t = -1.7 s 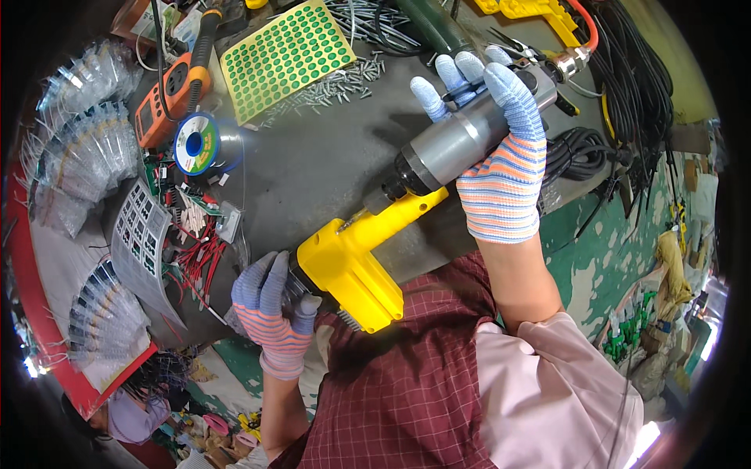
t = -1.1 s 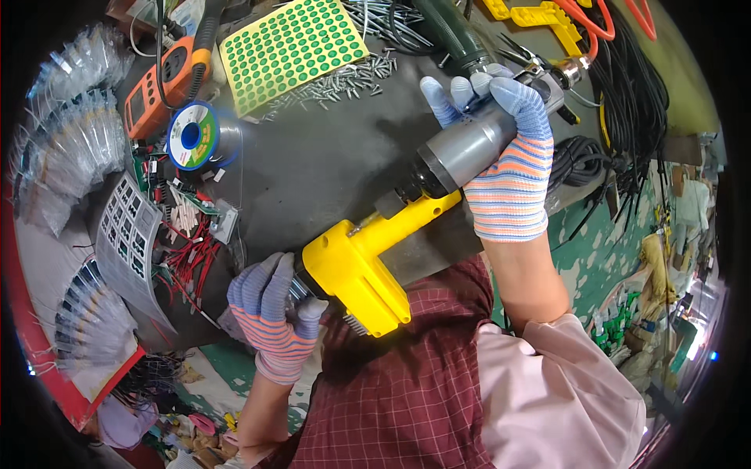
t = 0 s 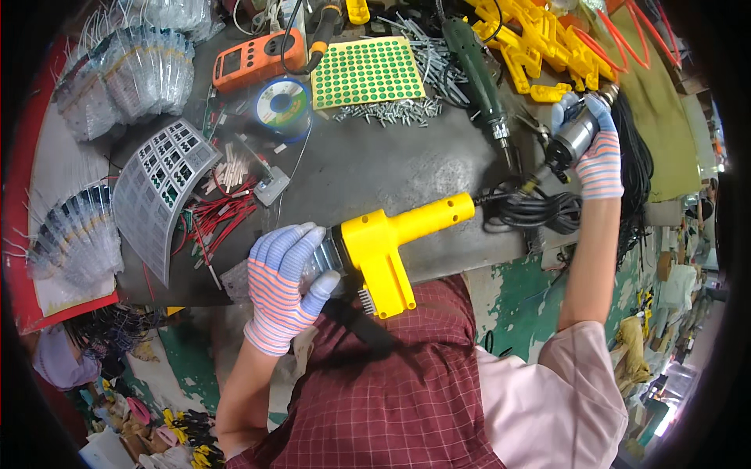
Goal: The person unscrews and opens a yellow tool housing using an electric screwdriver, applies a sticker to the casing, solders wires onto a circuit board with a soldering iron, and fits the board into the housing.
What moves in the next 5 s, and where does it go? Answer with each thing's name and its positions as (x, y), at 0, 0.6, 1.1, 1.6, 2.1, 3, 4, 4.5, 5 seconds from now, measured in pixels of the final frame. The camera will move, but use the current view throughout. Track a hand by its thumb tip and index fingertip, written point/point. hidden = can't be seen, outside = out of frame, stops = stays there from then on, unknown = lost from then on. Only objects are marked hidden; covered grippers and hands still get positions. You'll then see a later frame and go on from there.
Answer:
yellow corded tool with bubble-wrapped head: (375, 249) (380, 248) (389, 245) (392, 264) (392, 264) (392, 264) (360, 256) (358, 256) (370, 256)
yellow sheet of green stickers: (366, 73) (366, 73) (370, 68) (364, 85) (323, 157) (324, 122) (408, 125) stops
left hand: (337, 274)/(318, 232) (343, 277)/(325, 240) (364, 275)/(361, 244) (349, 133)/(343, 116) (224, 178)/(241, 125) (319, 173)/(307, 148) (336, 293)/(301, 238) (332, 283)/(296, 231) (346, 283)/(306, 232)
right hand: (589, 99)/(579, 95) (581, 100)/(601, 84) (414, 74)/(416, 55) (509, 158)/(521, 49) (405, 158)/(397, 101) (360, 166)/(362, 121) (406, 286)/(401, 266) (518, 213)/(513, 190) (549, 152)/(561, 151)

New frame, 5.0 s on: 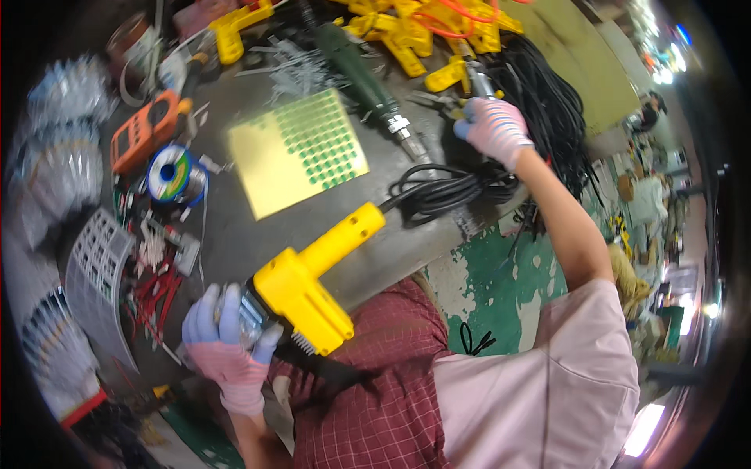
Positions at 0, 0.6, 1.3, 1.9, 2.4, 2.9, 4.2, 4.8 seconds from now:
yellow corded tool with bubble-wrapped head: (298, 293) (277, 312) (229, 331) (225, 345) (290, 298) (330, 385) outside outside
yellow and black pliers: (452, 108) (438, 233) (389, 263) (486, 147) (429, 130) stops
left hand: (282, 327)/(230, 288) (275, 329)/(240, 283) (275, 326)/(219, 290) (274, 331)/(218, 291) (275, 336)/(217, 291) (279, 383)/(273, 403) (278, 377)/(276, 347) (284, 438)/(257, 419)
right hand: (462, 125)/(475, 120) (505, 231)/(404, 211) (421, 247)/(395, 241) (456, 165)/(471, 131) (454, 216)/(458, 152) (506, 202)/(510, 192) (579, 223)/(514, 225) (229, 454)/(221, 430)

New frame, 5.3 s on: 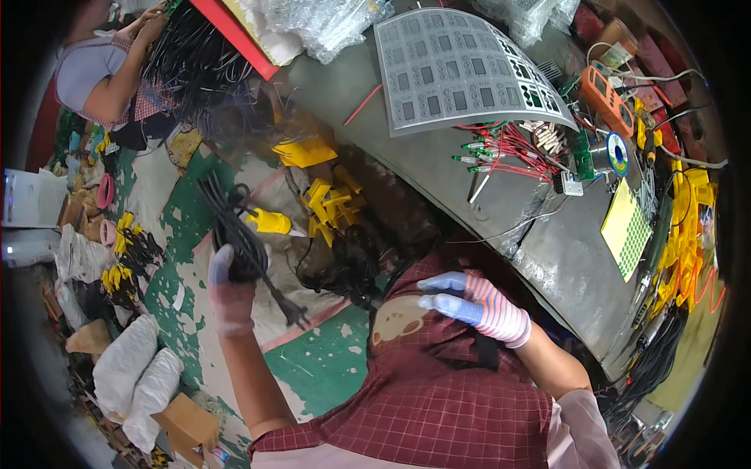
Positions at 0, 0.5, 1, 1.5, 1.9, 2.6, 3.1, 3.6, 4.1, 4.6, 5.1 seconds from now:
yellow corded tool with bubble-wrapped head: (265, 222) (293, 174) (325, 192) (316, 206) (319, 214) (340, 231) (340, 231) (340, 231) hidden hidden hidden
bubble-wrapped heating element with white wires: hidden hidden hidden hidden hidden hidden outside outside (565, 228) (556, 264) (555, 249)
left hand: (222, 250)/(234, 230) (288, 228)/(292, 213) (353, 263)/(344, 255) (354, 249)/(345, 247) (373, 260)/(373, 258) (343, 277)/(343, 274) (267, 28)/(237, 20) outside (535, 249)/(557, 227) (581, 328)/(612, 284) (561, 305)/(581, 275)
right hand: (436, 306)/(420, 289) (467, 288)/(450, 278) (471, 281)/(453, 275) (470, 281)/(451, 278) (467, 282)/(450, 278) (473, 321)/(465, 296) (580, 314)/(578, 304) (568, 308)/(576, 299) (623, 302)/(620, 288) (572, 293)/(580, 284) (651, 176)/(647, 169)

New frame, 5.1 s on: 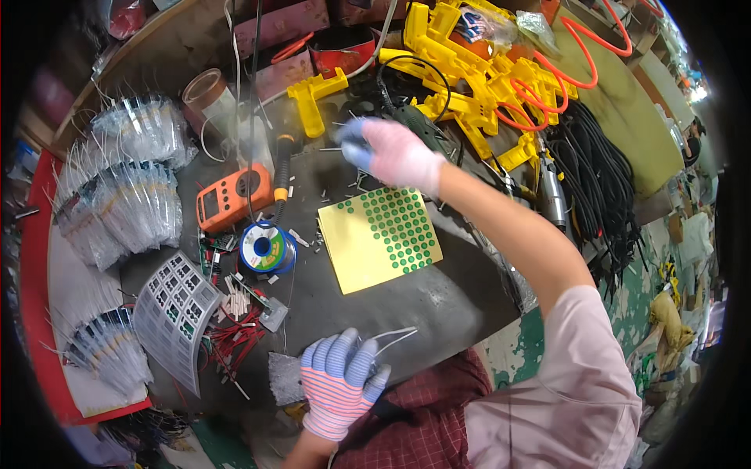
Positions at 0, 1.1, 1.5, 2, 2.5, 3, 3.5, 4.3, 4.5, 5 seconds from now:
yellow sheet of green stickers: (380, 237) (380, 237) (380, 237) (380, 237) (380, 237) (380, 237) (380, 237) (379, 238) (369, 235) (160, 262)
bubble-wrapped heating element with white wires: (307, 375) (313, 373) (315, 378) (320, 370) (324, 368) (320, 364) (321, 366) (342, 356) stops
black plastic collar: hidden (415, 217) (409, 334) (372, 347) (379, 348) (377, 344) (379, 344) stops
yellow housing half with display window: hidden hidden hidden hidden hidden (478, 81) (515, 99) (231, 376) (219, 389) (229, 363)
left hand: (387, 370)/(368, 342) (388, 344)/(382, 338) (390, 349)/(383, 336) (390, 371)/(352, 325) (395, 370)/(362, 328) (391, 366)/(359, 328) (392, 374)/(350, 325) (240, 419)/(218, 395) (229, 427)/(211, 405) (233, 404)/(212, 386)
right hand: (345, 150)/(343, 142) (434, 230)/(440, 211) (420, 348)/(424, 329) (389, 372)/(383, 350) (396, 371)/(389, 350) (459, 107)/(462, 79) (515, 100)/(528, 92) (366, 221)/(367, 181) (373, 212)/(373, 186) (147, 212)/(152, 174)

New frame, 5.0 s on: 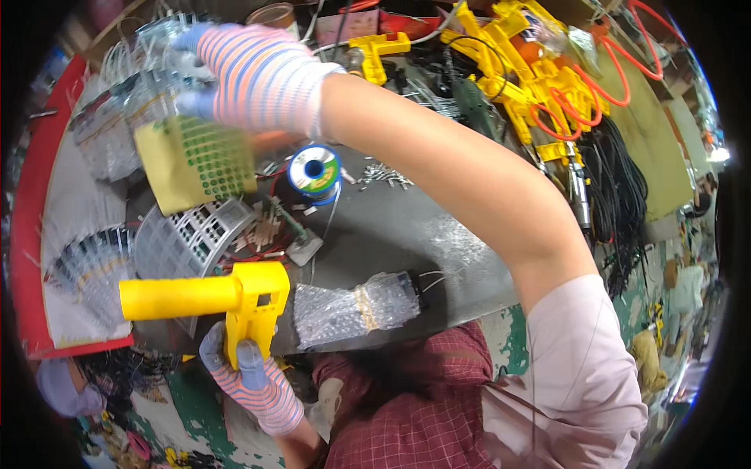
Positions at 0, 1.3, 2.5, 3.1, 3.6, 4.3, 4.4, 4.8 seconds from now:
bubble-wrapped heating element with white wires: (356, 310) (356, 310) (356, 310) (356, 310) (364, 304) (331, 317) (331, 317) (322, 320)
yellow housing half with display window: (241, 298) (381, 257) (362, 234) (414, 241) (458, 243) (437, 264) (437, 266) (431, 269)
left hand: (238, 344)/(214, 323) (364, 298)/(336, 264) (352, 289)/(321, 263) (404, 294)/(381, 275) (406, 317)/(352, 246) (427, 318)/(401, 270) stops
right hand: (200, 103)/(214, 70) (438, 252)/(451, 244) (403, 111)/(414, 106) (423, 262)/(438, 248) (474, 289)/(467, 246) (437, 312)/(446, 262) (425, 324)/(454, 262) (497, 191)/(492, 174)

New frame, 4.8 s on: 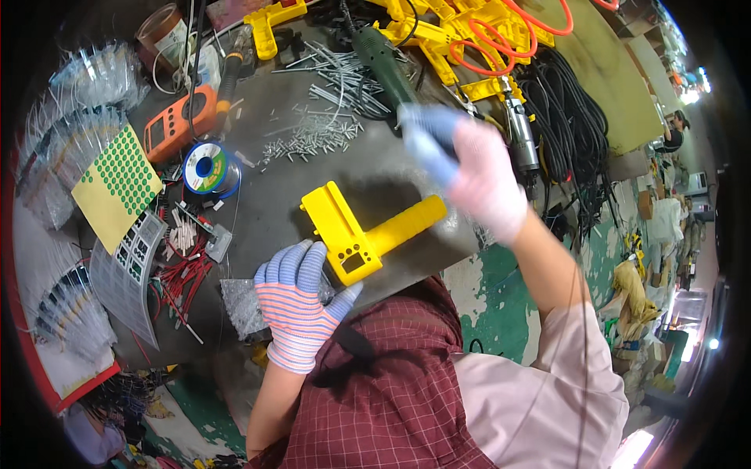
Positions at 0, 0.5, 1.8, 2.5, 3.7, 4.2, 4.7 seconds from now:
dark green electric screwdriver: (387, 73) (467, 70) (480, 203) (475, 206) (466, 179) (456, 179) (458, 172)
left hand: (355, 286)/(323, 245) (353, 286)/(321, 246) (347, 287)/(322, 244) (355, 290)/(320, 247) (342, 303)/(308, 254) stops
right hand: (410, 142)/(405, 123) (440, 20)/(435, 16) (525, 167)/(497, 148) (531, 167)/(506, 147) (513, 139)/(489, 118) (499, 138)/(484, 126) (498, 125)/(482, 118)

